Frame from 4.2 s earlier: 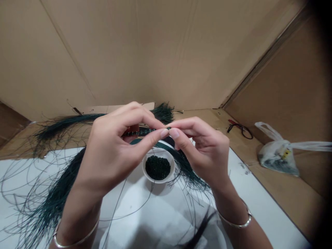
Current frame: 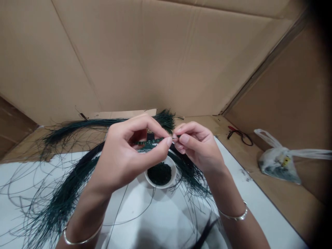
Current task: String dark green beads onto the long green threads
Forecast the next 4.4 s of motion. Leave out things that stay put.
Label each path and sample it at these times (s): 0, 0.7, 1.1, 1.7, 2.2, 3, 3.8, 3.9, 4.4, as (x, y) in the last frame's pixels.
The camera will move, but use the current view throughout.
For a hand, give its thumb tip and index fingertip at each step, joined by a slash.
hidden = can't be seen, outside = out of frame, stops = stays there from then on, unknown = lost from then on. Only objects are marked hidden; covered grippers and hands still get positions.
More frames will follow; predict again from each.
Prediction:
right hand: (178, 137)/(180, 133) (174, 137)/(179, 131) (173, 137)/(178, 131) (172, 138)/(178, 132) (172, 137)/(174, 133) (171, 138)/(173, 134) (173, 138)/(177, 132) stops

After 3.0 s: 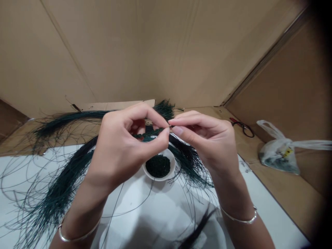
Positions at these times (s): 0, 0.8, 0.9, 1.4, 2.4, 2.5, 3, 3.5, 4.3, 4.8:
green thread strung with beads: (148, 134) (150, 132) (150, 132) (149, 132) (146, 134) (145, 134) (143, 133) (141, 134) (144, 128) (142, 131)
dark green bead: (172, 127) (173, 127) (173, 127) (172, 126) (168, 130) (166, 129) (167, 128) (164, 128) (169, 124) (168, 125)
left hand: (167, 130)/(164, 134) (169, 130)/(168, 132) (169, 130)/(168, 132) (169, 131)/(168, 133) (164, 131)/(164, 134) (163, 131)/(163, 134) (163, 130)/(162, 132) (159, 131)/(160, 133) (163, 127)/(160, 125) (162, 130)/(163, 130)
right hand: (170, 128)/(172, 124) (172, 129)/(176, 121) (172, 128)/(176, 121) (170, 127)/(176, 122) (164, 133)/(170, 125) (164, 132)/(170, 125) (165, 131)/(170, 121) (166, 131)/(164, 122) (167, 124)/(171, 120) (168, 127)/(171, 121)

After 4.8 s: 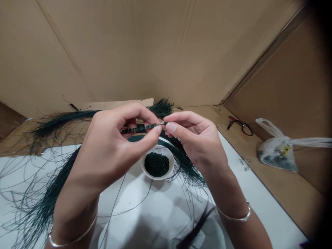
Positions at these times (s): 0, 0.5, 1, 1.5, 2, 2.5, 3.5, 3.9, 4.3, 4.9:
right hand: (165, 125)/(168, 119) (165, 126)/(167, 120) (163, 127)/(167, 121) (163, 124)/(167, 119) (162, 125)/(168, 117) (162, 125)/(167, 118) (159, 125)/(161, 125) (161, 125)/(164, 124) (165, 125)/(167, 122) (164, 126)/(168, 123)

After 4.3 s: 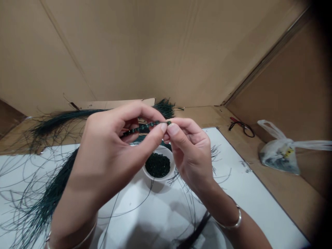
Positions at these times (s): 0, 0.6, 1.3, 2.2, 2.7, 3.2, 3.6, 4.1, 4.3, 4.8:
green thread strung with beads: (142, 128) (143, 129) (140, 127) (126, 117) (144, 126) (141, 131) (139, 134) (143, 133) (157, 126) (160, 120)
left hand: (163, 127)/(163, 127) (163, 129)/(164, 128) (167, 128)/(164, 131) (152, 112)/(146, 117) (169, 127)/(165, 130) (169, 129)/(166, 135) (170, 130)/(166, 137) (170, 130)/(169, 138) (160, 121)/(165, 128) (154, 125)/(160, 119)
right hand: (169, 125)/(170, 123) (168, 127)/(171, 124) (167, 121)/(168, 122) (155, 130)/(157, 139) (166, 122)/(164, 123) (168, 126)/(168, 130) (169, 127)/(172, 132) (170, 129)/(177, 132) (179, 119)/(182, 127) (185, 114)/(188, 123)

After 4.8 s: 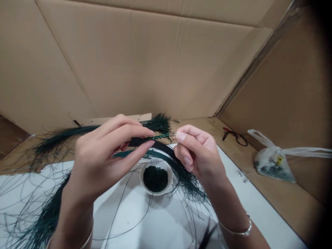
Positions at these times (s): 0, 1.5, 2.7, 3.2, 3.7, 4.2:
green thread strung with beads: (153, 138) (150, 143) (138, 145) (122, 135) (110, 137) (116, 138)
left hand: (149, 142)/(153, 137) (155, 146)/(162, 142) (162, 143)/(161, 150) (146, 128)/(143, 132) (141, 125)/(138, 128) (145, 129)/(144, 131)
right hand: (174, 132)/(177, 139) (169, 136)/(174, 144) (164, 147)/(167, 147) (162, 167)/(161, 172) (155, 172)/(157, 166) (162, 165)/(161, 172)

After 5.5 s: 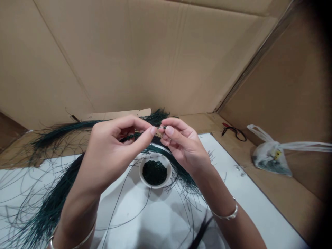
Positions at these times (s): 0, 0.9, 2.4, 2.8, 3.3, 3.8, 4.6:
dark green bead: (164, 127) (164, 127) (161, 131) (161, 133) stops
left hand: (155, 131)/(155, 136) (155, 132)/(155, 137) (159, 131)/(157, 135) (163, 128)/(161, 133) (162, 128)/(161, 132) (160, 127)/(160, 133) (159, 127)/(159, 134)
right hand: (163, 128)/(163, 123) (162, 128)/(164, 125) (161, 132)/(162, 127) (160, 135)/(162, 129) (159, 137)/(163, 130) (159, 139)/(163, 130) (160, 139)/(166, 128)

